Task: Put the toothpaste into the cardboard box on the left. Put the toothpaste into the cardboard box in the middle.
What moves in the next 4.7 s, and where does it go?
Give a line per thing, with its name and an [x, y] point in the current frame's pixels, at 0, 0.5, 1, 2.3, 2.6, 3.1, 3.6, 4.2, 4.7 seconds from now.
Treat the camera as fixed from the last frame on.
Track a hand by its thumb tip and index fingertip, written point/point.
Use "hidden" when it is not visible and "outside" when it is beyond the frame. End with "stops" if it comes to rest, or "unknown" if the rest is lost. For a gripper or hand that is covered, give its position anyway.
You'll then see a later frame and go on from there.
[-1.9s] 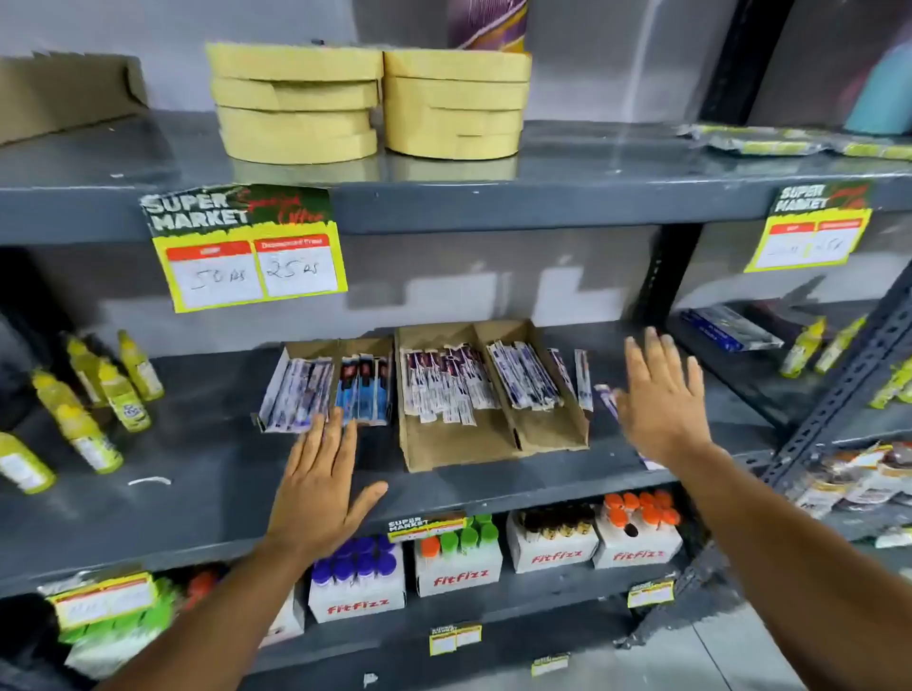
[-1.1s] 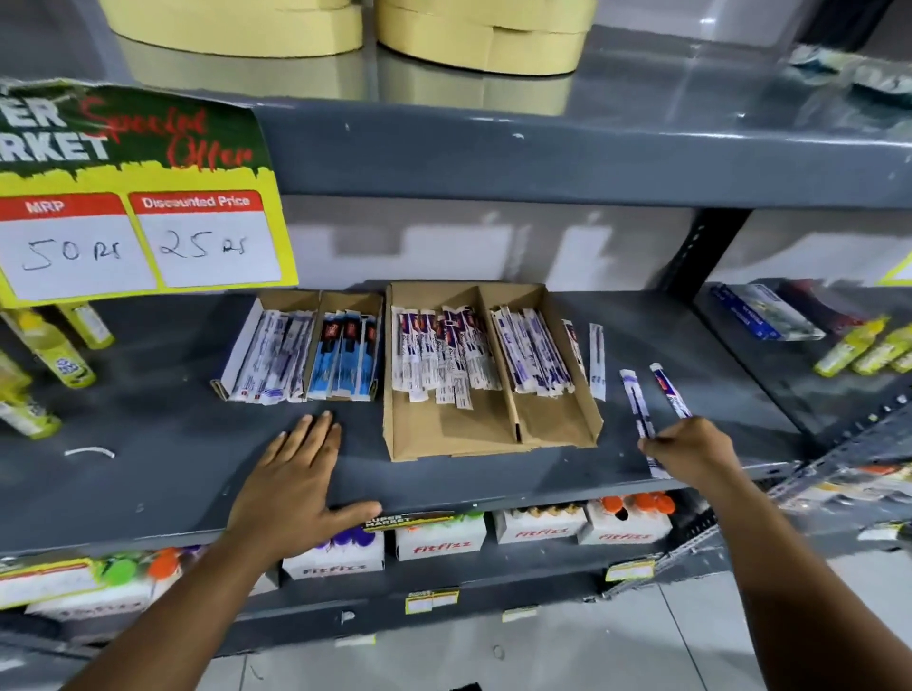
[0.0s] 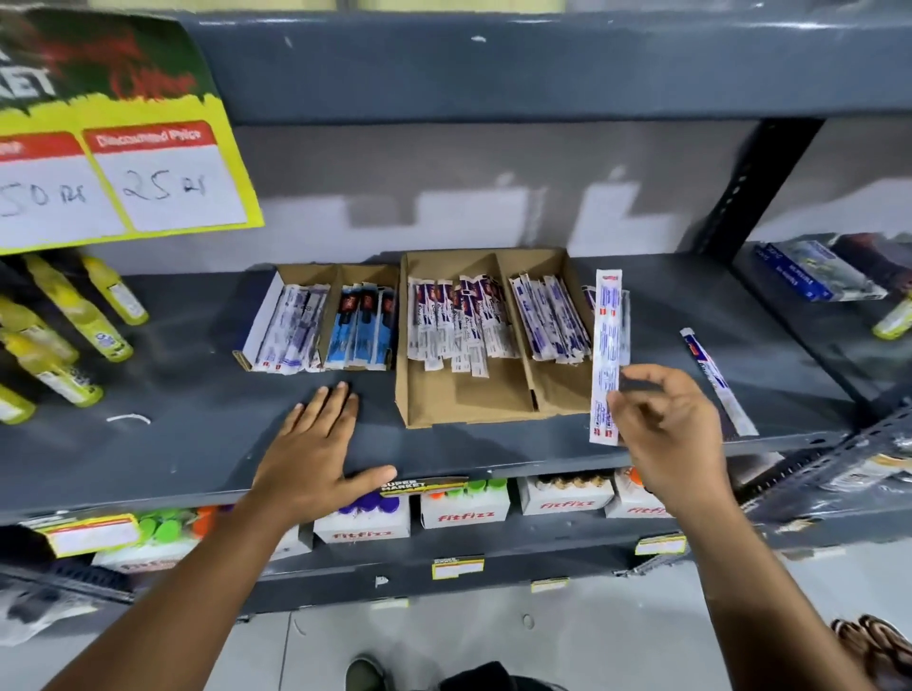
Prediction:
white toothpaste pack with blue print: [607, 356] [484, 344] [389, 329] [308, 326] hidden hidden hidden hidden hidden
white, blue and red toothpaste pack: [718, 382] [718, 382] [718, 382] [718, 382] [718, 382] [700, 372] [601, 286] hidden hidden
right hand: [609, 395]/[618, 376] [504, 376]/[518, 347] [407, 353]/[415, 333] [325, 286]/[311, 289] [540, 317]/[541, 312] [718, 402]/[722, 403] [637, 319]/[625, 309] [455, 323]/[457, 313] [586, 259]/[591, 259]

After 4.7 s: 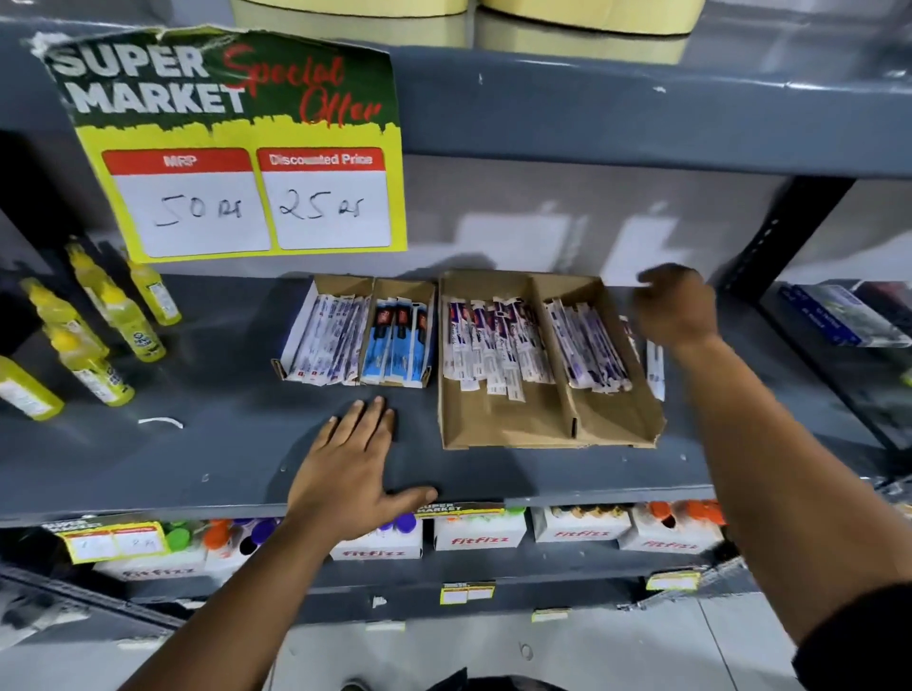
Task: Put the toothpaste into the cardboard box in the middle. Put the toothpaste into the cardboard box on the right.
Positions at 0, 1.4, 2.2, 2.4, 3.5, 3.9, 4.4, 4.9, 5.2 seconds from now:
light blue toothpaste pack: [656, 365] [575, 395] [584, 338] [518, 334] hidden hidden hidden hidden hidden
white, blue and red toothpaste pack: [630, 338] [630, 338] [630, 338] [630, 338] [630, 338] [630, 338] [652, 293] [573, 387] [564, 390]
right hand: [634, 291]/[636, 291] [656, 379]/[658, 385] [662, 354]/[650, 364] [602, 339]/[590, 347] [622, 295]/[640, 307] [635, 355]/[655, 377] [660, 310]/[663, 305] [632, 387]/[623, 360] [626, 389]/[618, 360]

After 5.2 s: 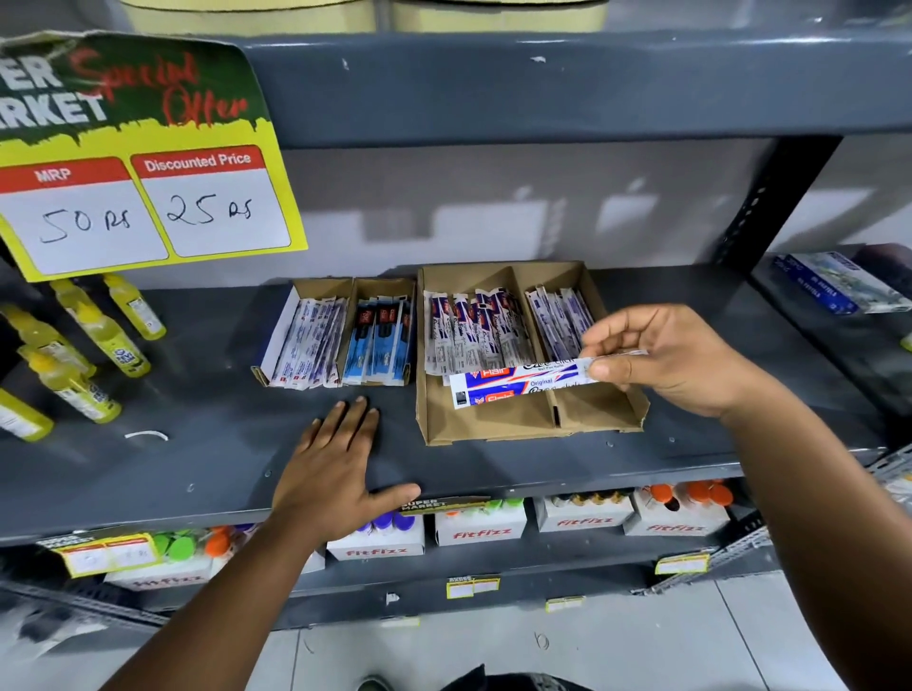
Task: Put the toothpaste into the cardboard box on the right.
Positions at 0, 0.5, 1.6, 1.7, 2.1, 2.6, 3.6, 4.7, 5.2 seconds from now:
white, blue and red toothpaste pack: [530, 379] [519, 385] [468, 331] [467, 332] hidden hidden hidden hidden hidden
right hand: [592, 374]/[584, 346] [583, 376]/[573, 348] [475, 361]/[478, 332] [464, 357]/[468, 333] [436, 380]/[451, 367] [452, 366]/[459, 374] [431, 378]/[445, 364] [454, 339]/[443, 327] [451, 357]/[449, 355]

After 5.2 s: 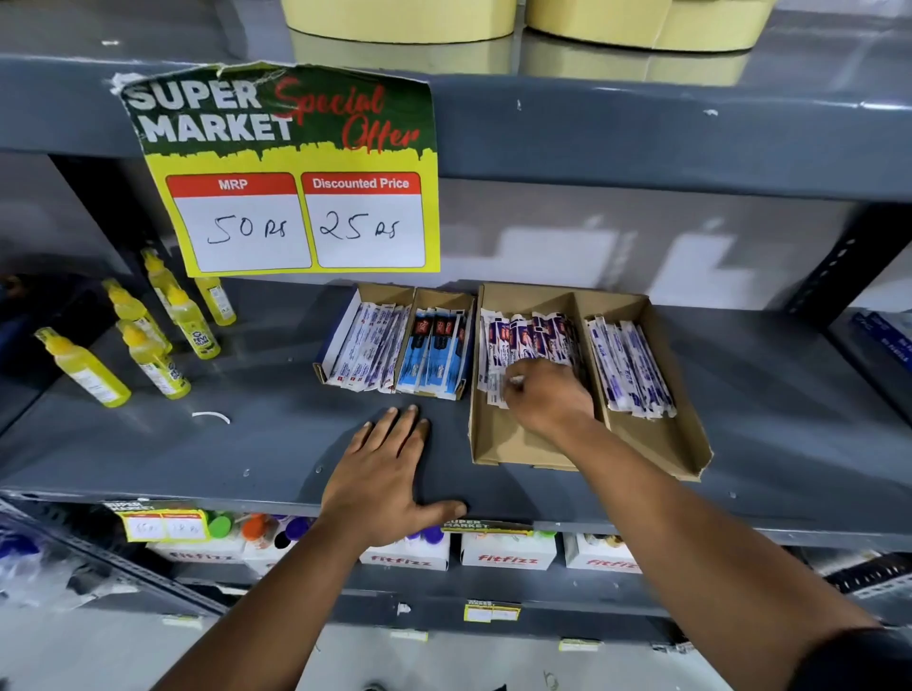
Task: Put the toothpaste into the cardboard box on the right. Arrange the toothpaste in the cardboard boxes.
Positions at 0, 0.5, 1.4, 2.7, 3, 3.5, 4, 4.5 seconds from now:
right hand: [507, 378]/[503, 375] [483, 333]/[472, 319] [394, 341]/[380, 341] [390, 342]/[387, 360] [380, 372]/[371, 379] [444, 344]/[423, 320] [566, 454]/[566, 422] [594, 541]/[606, 481]

